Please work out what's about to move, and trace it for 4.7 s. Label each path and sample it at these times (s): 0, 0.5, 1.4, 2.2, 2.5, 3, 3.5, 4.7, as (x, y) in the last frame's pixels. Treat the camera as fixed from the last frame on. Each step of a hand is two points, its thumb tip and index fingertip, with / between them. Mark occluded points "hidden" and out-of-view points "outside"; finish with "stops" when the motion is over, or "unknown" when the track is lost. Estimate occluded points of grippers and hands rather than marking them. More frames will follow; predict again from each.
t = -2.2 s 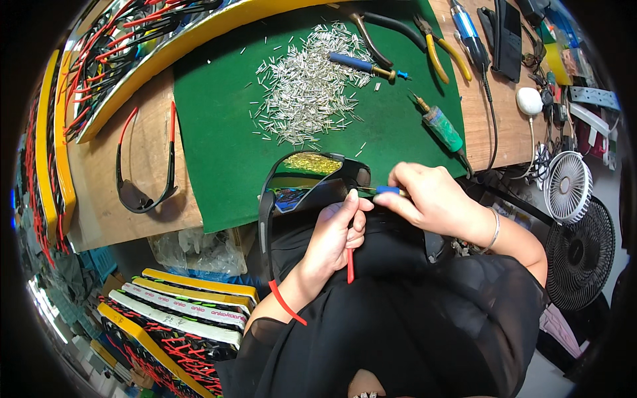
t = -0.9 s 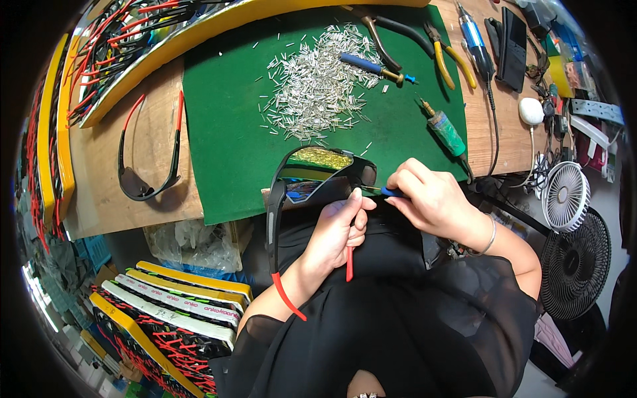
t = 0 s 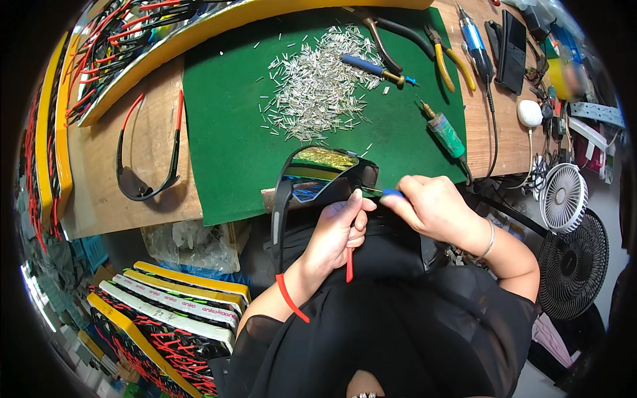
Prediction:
black sunglasses with mirrored lenses and red tips: (318, 177) (320, 176) (323, 191) (311, 176) (316, 173) (391, 161) (403, 195) (333, 190)
blue and brass screwdriver: (392, 194) (398, 195) (409, 202) (363, 89) (340, 75) stops
left hand: (354, 190)/(370, 207) (354, 191)/(370, 207) (371, 211)/(378, 213) (359, 207)/(365, 201) (354, 208)/(360, 201) (364, 213)/(371, 201) (367, 212)/(374, 201) (359, 204)/(369, 214)
right hand: (395, 202)/(404, 190) (392, 201)/(404, 190) (393, 217)/(392, 215) (366, 101)/(376, 89) (378, 110)/(360, 82) (381, 169)/(377, 176) (385, 197)/(376, 178) (366, 197)/(366, 187)

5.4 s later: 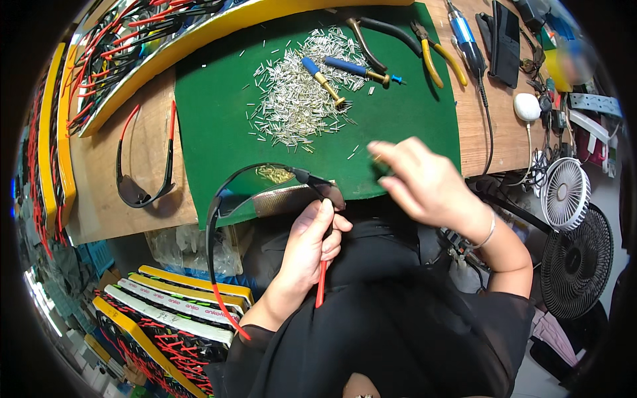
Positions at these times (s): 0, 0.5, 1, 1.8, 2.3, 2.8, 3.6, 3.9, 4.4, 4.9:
black sunglasses with mirrored lenses and red tips: (271, 187) (290, 186) (291, 192) (309, 172) (302, 174) (293, 165) (302, 172) (298, 169) (312, 176) (316, 175)
green-handled brass-tipped tool: (380, 162) (391, 164) (401, 166) (422, 207) (389, 210) (389, 209) (372, 200) (371, 201) (368, 202) (364, 201)
left hand: (323, 201)/(337, 208) (335, 192)/(346, 203) (336, 196)/(349, 204) (340, 197)/(350, 200) (333, 187)/(351, 203) (332, 186)/(353, 200) (332, 183)/(351, 200) (333, 184)/(351, 207) (335, 187)/(351, 199) (333, 186)/(350, 207)
right hand: (388, 179)/(381, 148) (393, 182)/(385, 149) (390, 179)/(378, 151) (409, 218)/(384, 198) (385, 217)/(365, 196) (386, 219)/(363, 196) (384, 208)/(383, 198) (382, 210)/(384, 201) (381, 208)/(381, 201) (374, 209)/(377, 203)

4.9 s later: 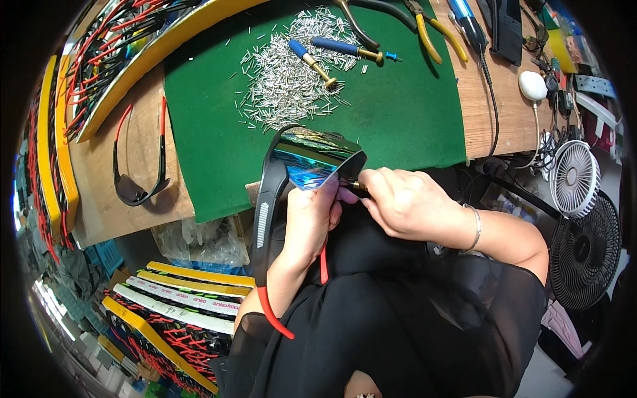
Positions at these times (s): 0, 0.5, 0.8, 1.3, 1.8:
black sunglasses with mirrored lenses and red tips: (311, 161) (299, 150) (265, 137) (263, 143) (282, 153)
green-handled brass-tipped tool: (361, 186) (363, 184) (423, 79) (443, 101) (443, 101)
left hand: (329, 171)/(348, 192) (320, 166)/(339, 183) (314, 165)/(334, 170) (350, 187)/(358, 170) (341, 187)/(344, 162)
right hand: (373, 194)/(376, 188) (376, 196)/(376, 178) (420, 105)/(423, 85) (336, 168)/(332, 138) (337, 154)/(329, 141)

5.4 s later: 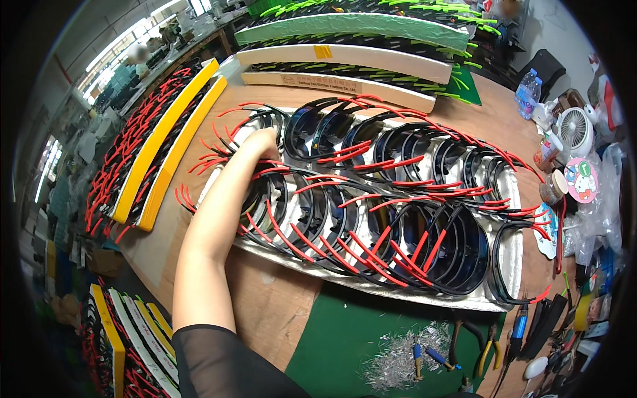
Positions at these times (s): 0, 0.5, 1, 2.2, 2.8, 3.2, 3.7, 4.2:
blue and brass screwdriver: (418, 360) (418, 360) (418, 360) (418, 360) (418, 360) (418, 360) (418, 360) (415, 347)
black sunglasses with mirrored lenses and red tips: hidden (254, 107) (190, 200) outside outside outside outside outside
black sunglasses with gold-green lenses and red tips: hidden (256, 93) (188, 239) (273, 332) stops
left hand: (276, 162)/(269, 144) (248, 108)/(242, 103) (167, 269)/(166, 254) outside outside outside outside outside

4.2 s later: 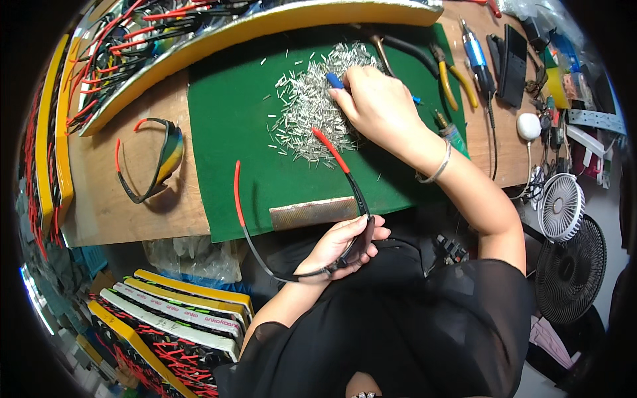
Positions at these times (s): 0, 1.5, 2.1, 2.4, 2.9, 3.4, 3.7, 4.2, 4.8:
blue and brass screwdriver: (336, 84) (383, 216) (378, 214) (393, 215) (420, 193) (451, 185) (399, 216) (396, 210) (384, 210)
black sunglasses with mirrored lenses and red tips: (338, 261) (351, 270) (355, 271) (355, 274) (375, 260) (338, 192) (313, 196) (309, 199) (321, 208)
left hand: (359, 214)/(378, 219) (362, 216)/(375, 218) (365, 221)/(378, 221) (366, 220)/(378, 221) (374, 237)/(381, 224) (360, 221)/(373, 219) (360, 216)/(376, 222) (356, 217)/(373, 223) (360, 213)/(373, 228)
right hand: (337, 93)/(358, 89) (395, 222)/(395, 214) (390, 223)/(388, 216) (393, 223)/(390, 214) (395, 209)/(400, 196) (428, 203)/(420, 160) (399, 223)/(396, 212) (391, 215)/(389, 207) (391, 220)/(397, 212)

